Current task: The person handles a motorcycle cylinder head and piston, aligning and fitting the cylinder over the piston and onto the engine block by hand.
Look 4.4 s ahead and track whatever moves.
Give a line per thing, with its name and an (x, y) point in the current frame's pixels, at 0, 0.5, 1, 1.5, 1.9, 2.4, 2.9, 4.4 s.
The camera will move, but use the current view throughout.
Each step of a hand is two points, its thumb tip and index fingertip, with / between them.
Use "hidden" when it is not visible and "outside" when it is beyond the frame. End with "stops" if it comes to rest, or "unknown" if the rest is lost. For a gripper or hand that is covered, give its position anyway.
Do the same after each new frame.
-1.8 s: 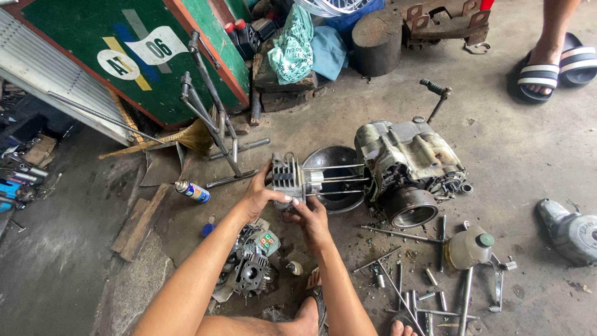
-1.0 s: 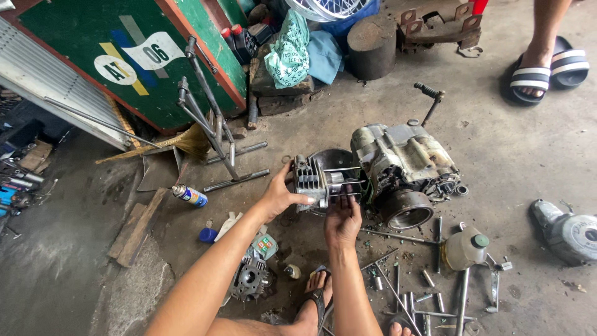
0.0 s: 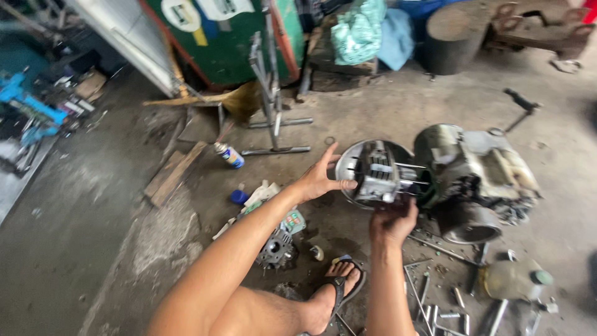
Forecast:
plastic bag with green gaskets: hidden (244, 219) (249, 210) (251, 212) (238, 229) (236, 237) (242, 225) (237, 229)
left hand: (356, 186)/(336, 144) (277, 186)/(276, 177) (270, 206)/(274, 206) (248, 207)/(249, 201) (243, 216)/(254, 201) (230, 218)/(247, 204) (243, 236)/(243, 222) (253, 209)/(254, 209)
right hand: (412, 191)/(407, 193) (397, 215)/(393, 224) (362, 250)/(369, 237) (362, 260)/(364, 249) (345, 260)/(347, 259) (332, 257)/(334, 255) stops

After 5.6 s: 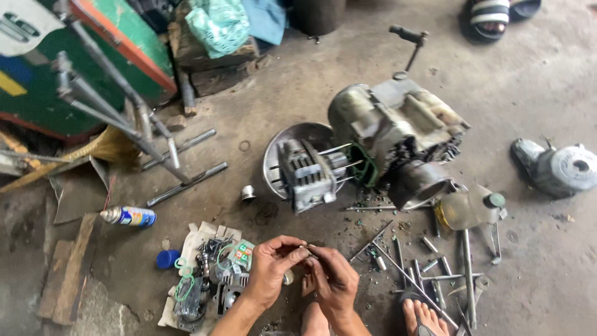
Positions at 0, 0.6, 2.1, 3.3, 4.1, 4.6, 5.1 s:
finned metal cylinder block: (308, 175) (304, 174) (305, 175) (317, 172) (336, 162) (340, 159) (330, 164)
left hand: (304, 250)/(304, 243) (271, 121)/(318, 132) (289, 119)/(329, 150) (320, 206)/(279, 130) (322, 194)/(293, 133) (329, 191)/(295, 130) (320, 196)/(291, 136)
right hand: (311, 258)/(311, 248) (349, 186)/(351, 182) (339, 185)/(338, 167) (340, 180)/(340, 164) (335, 186)/(326, 167) (334, 186)/(328, 166) (328, 189)/(324, 171)

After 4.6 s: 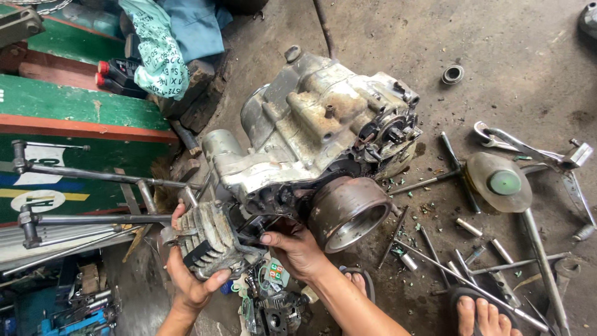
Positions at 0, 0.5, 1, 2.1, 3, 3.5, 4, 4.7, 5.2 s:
finned metal cylinder block: (209, 241) (212, 242) (215, 242) (219, 239) (224, 238) (233, 236) (236, 231) (243, 226) (241, 227)
silver piston: (246, 220) (247, 215) (249, 213) (253, 211) (258, 208) (264, 204) stops
left hand: (221, 273)/(182, 205) (220, 277)/(183, 213) (222, 277)/(182, 219) (222, 274)/(181, 211) (221, 276)/(180, 210) (229, 275)/(178, 212) (210, 283)/(172, 214) (212, 282)/(172, 215) (207, 285)/(170, 215)
right hand: (260, 239)/(259, 208) (261, 239)/(262, 212) (260, 241)/(260, 212) (261, 235)/(262, 210) (262, 229)/(262, 208) (260, 225)/(267, 210) (272, 256)/(266, 232) (268, 265)/(268, 226) (270, 262)/(272, 224)

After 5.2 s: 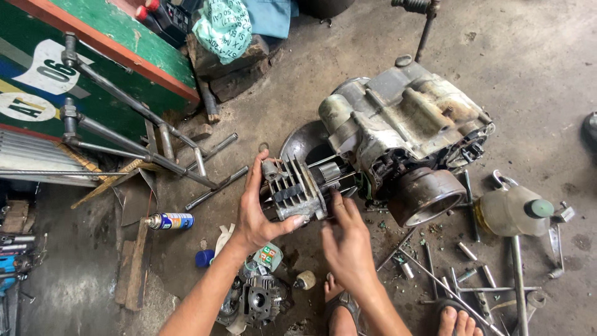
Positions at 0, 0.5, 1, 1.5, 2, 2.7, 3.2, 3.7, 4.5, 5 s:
left hand: (296, 220)/(263, 151) (295, 221)/(261, 149) (238, 226)/(221, 176) (220, 257)/(224, 254) (228, 268)/(235, 259) (218, 274)/(237, 258) (224, 266)/(226, 258) (228, 258)/(230, 258) (220, 259)/(221, 253) (279, 270)/(275, 254)
right hand: (327, 225)/(336, 192) (335, 234)/(333, 220) (340, 241)/(335, 230) (324, 291)/(322, 279) (321, 293)/(318, 282) (313, 290)/(307, 283) (313, 291)/(307, 283) (315, 292)/(312, 283) (308, 292)/(307, 282) (282, 276)/(282, 268)

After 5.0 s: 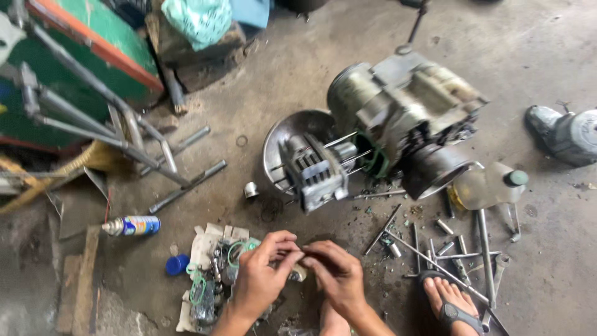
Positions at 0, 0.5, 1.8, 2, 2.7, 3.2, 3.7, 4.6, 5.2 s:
small metal circlip: (302, 252) (363, 250) (365, 227) (366, 230) (365, 227) (363, 226) (367, 240) (365, 208) (355, 171)
left hand: (300, 256)/(295, 239) (372, 250)/(360, 228) (360, 223)/(362, 233) (364, 226)/(363, 235) (366, 225)/(361, 229) (362, 225)/(356, 231) (364, 236)/(358, 243) (362, 214)/(358, 201) (357, 234)/(358, 226)
right hand: (306, 260)/(304, 253) (362, 248)/(359, 248) (372, 226)/(372, 228) (375, 229)/(372, 230) (365, 232)/(364, 232) (362, 230)/(363, 231) (367, 238)/(369, 244) (369, 208)/(366, 206) (359, 176)/(357, 175)

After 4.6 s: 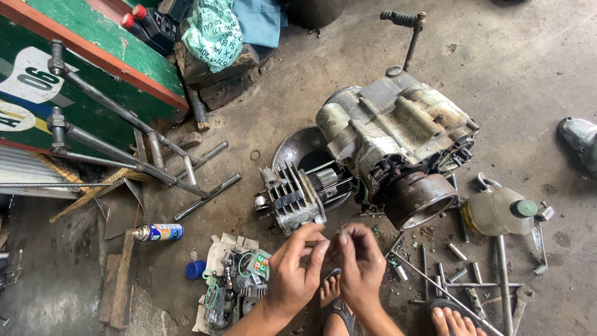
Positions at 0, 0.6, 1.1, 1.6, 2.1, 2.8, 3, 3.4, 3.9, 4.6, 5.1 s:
small metal circlip: (340, 235) (335, 196) (332, 196) hidden hidden hidden hidden hidden hidden hidden hidden
small T-handle socket wrench: hidden hidden hidden hidden hidden outside outside outside (337, 298) (323, 311) (365, 289)
left hand: (323, 245)/(322, 232) (317, 266)/(320, 256) (318, 269)/(324, 262) (320, 243)/(310, 229) (326, 192)/(317, 173) (325, 189)/(315, 178) (325, 185)/(317, 178) (323, 185)/(318, 180) (331, 184)/(322, 174) (329, 184)/(322, 176) (325, 184)/(319, 174)
right hand: (343, 235)/(341, 234) (339, 201)/(337, 199) (336, 200)/(335, 198) (331, 203)/(332, 204) (329, 208)/(330, 200) (327, 231)/(329, 202) (349, 252)/(345, 236) outside (336, 267)/(328, 265) (320, 251)/(315, 248) (345, 263)/(352, 229)

